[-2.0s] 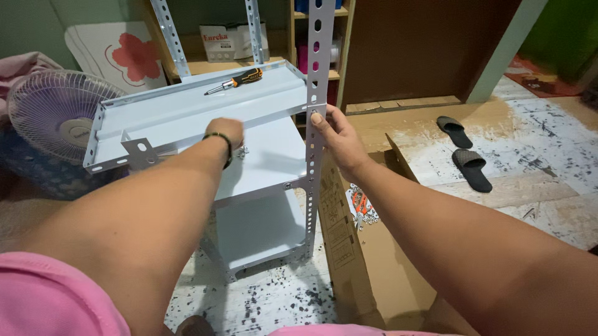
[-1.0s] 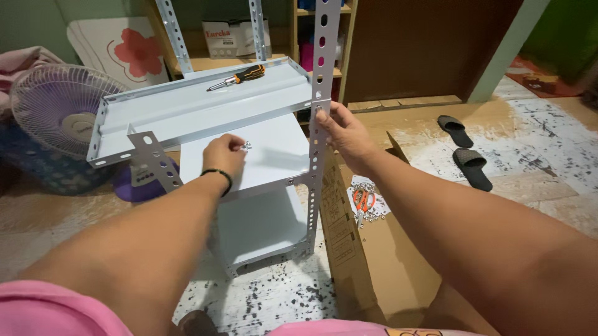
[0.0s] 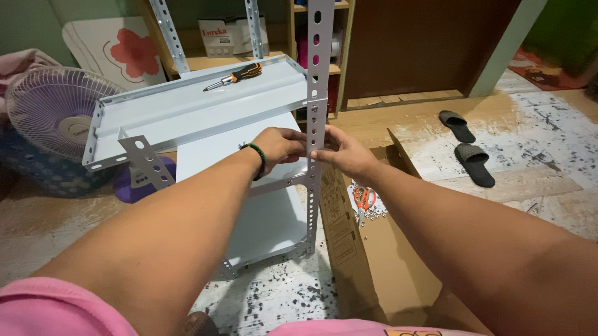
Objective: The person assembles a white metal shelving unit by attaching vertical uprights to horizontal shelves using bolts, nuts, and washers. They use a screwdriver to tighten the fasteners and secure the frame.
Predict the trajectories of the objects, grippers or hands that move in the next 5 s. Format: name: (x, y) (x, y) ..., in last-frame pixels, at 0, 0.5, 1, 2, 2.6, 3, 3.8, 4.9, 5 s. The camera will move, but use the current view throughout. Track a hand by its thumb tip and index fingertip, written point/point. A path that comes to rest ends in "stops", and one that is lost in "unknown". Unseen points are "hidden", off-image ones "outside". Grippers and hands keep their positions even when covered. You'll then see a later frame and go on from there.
left hand: (304, 148)/(309, 142) (304, 147)/(307, 146) (309, 147)/(309, 153) (300, 147)/(298, 162) (309, 153)/(304, 157) (308, 152)/(303, 156) (304, 153)/(313, 146) (302, 144)/(304, 159) (302, 146)/(299, 161)
right hand: (312, 155)/(309, 132) (311, 156)/(308, 134) (311, 157)/(309, 134) (310, 158)/(306, 137) (309, 158)/(307, 136) (309, 158)/(306, 137) (310, 158)/(307, 138) (314, 142)/(303, 136) (314, 141)/(304, 134)

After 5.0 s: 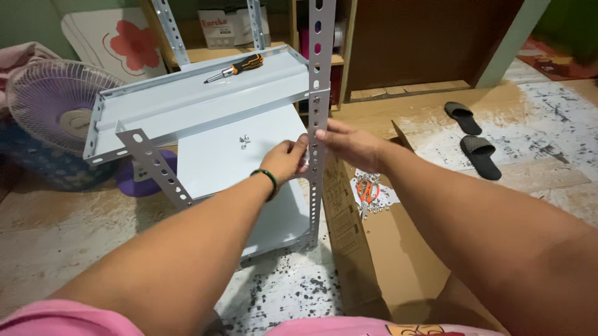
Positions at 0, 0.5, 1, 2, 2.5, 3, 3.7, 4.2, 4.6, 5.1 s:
white metal shelving unit: (256, 166) (250, 168) (235, 175) (239, 167) stops
small metal bolt: hidden hidden hidden hidden hidden (238, 135) (288, 136) (270, 117) (268, 122) (266, 125)
small metal nut: hidden hidden hidden hidden hidden (233, 134) (247, 125) hidden hidden hidden
left hand: (306, 138)/(302, 154) (260, 184)/(263, 165) (242, 193)/(249, 173) (222, 182)/(238, 162) (224, 151)/(229, 145) (234, 137)/(234, 137) (248, 122)/(252, 117) (259, 113)/(265, 107) (260, 116)/(262, 113) (261, 107)/(265, 103)
right hand: (318, 133)/(307, 126) (308, 140)/(305, 131) (287, 153)/(289, 141) (269, 155)/(279, 161) (251, 144)/(245, 137) (236, 136)/(239, 135) (287, 134)/(290, 135) (276, 116)/(274, 112) (268, 118)/(270, 109) (267, 124)/(267, 105)

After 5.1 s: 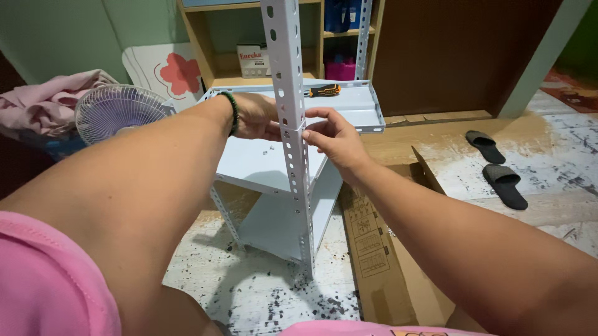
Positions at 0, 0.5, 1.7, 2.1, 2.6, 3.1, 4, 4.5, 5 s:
left hand: (299, 120)/(302, 118) (297, 128)/(301, 128) (302, 128)/(301, 133) (304, 122)/(308, 129) (306, 120)/(311, 123) (303, 130)/(309, 131) (304, 128)/(301, 131) (304, 129)/(303, 131) (305, 125)/(307, 130)
right hand: (304, 134)/(305, 119) (303, 134)/(305, 131) (313, 132)/(310, 128) stops

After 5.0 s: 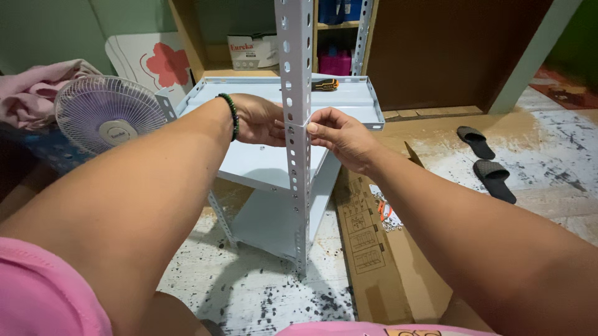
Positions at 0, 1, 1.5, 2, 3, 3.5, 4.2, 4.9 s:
left hand: (303, 119)/(305, 123) (300, 117)/(299, 122) (300, 118)/(300, 122) (295, 101)/(303, 107) (305, 117)/(305, 124) (300, 126)/(300, 136) (297, 100)/(298, 111) (302, 114)/(299, 126)

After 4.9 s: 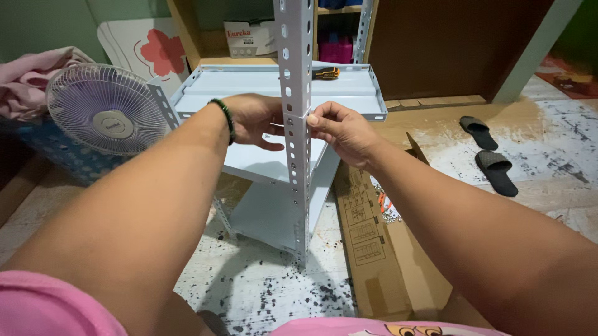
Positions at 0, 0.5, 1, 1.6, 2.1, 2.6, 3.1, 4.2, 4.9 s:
small metal bolt: hidden hidden hidden hidden (271, 145) (287, 154) (307, 166) (303, 165) (309, 164)
small metal nut: hidden hidden hidden hidden (266, 146) (265, 147) (280, 150) hidden hidden
left hand: (301, 103)/(298, 116) (303, 114)/(300, 123) (268, 101)/(273, 101) (265, 148)/(265, 145) (265, 148)/(262, 148) (265, 150)/(265, 143) (280, 147)/(285, 147) (294, 160)/(296, 156) (302, 158)/(305, 161)
right hand: (311, 117)/(315, 118) (312, 118)/(315, 119) (320, 127)/(319, 130) (271, 145)/(266, 132) (268, 144)/(268, 128) (300, 142)/(299, 149) (314, 160)/(315, 158) (306, 165)/(302, 157) (310, 162)/(307, 157)

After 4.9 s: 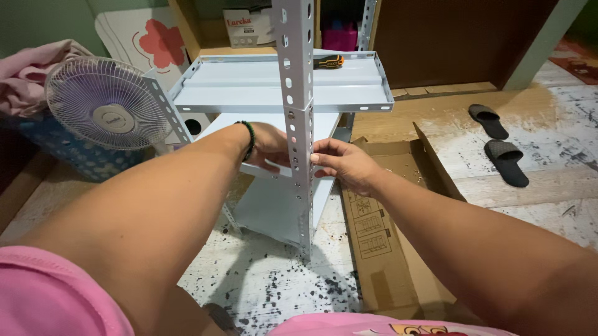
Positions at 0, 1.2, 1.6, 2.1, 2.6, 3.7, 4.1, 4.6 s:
left hand: (305, 153)/(308, 156) (295, 128)/(302, 133) (299, 140)/(304, 144) (303, 124)/(310, 131) (305, 152)/(300, 162) (306, 154)/(304, 159) (309, 156)/(309, 155) (303, 132)/(314, 134)
right hand: (313, 158)/(310, 153) (313, 159)/(314, 151) (313, 159)/(315, 150) (312, 159)/(315, 151) (313, 159)/(314, 151) (312, 160)/(315, 152) (312, 160)/(314, 150) (319, 134)/(312, 130)

